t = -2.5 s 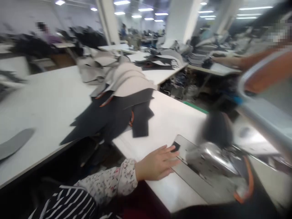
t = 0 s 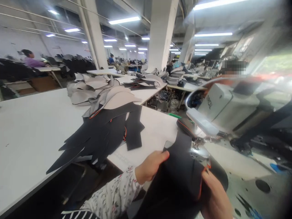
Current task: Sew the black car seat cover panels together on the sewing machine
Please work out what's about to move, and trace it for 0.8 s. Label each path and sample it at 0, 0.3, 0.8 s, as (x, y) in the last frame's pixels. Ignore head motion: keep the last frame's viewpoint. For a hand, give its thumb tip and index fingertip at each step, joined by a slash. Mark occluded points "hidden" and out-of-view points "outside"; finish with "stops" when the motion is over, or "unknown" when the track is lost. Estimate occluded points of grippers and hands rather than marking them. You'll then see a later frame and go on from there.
black and grey seat cover panel with orange piping: (180, 176) (183, 169) (190, 164)
left hand: (169, 149)/(175, 160) (185, 175)/(186, 146) (193, 167)/(198, 154)
right hand: (195, 171)/(185, 165) (187, 151)/(186, 157) (202, 159)/(205, 153)

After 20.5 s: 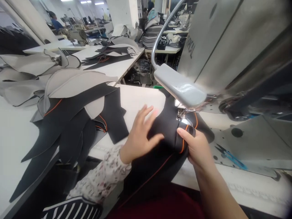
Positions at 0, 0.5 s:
black and grey seat cover panel with orange piping: (167, 143) (176, 137)
left hand: (164, 134)/(161, 115) (177, 136)/(184, 125)
right hand: (177, 127)/(177, 130) (191, 126)/(191, 120)

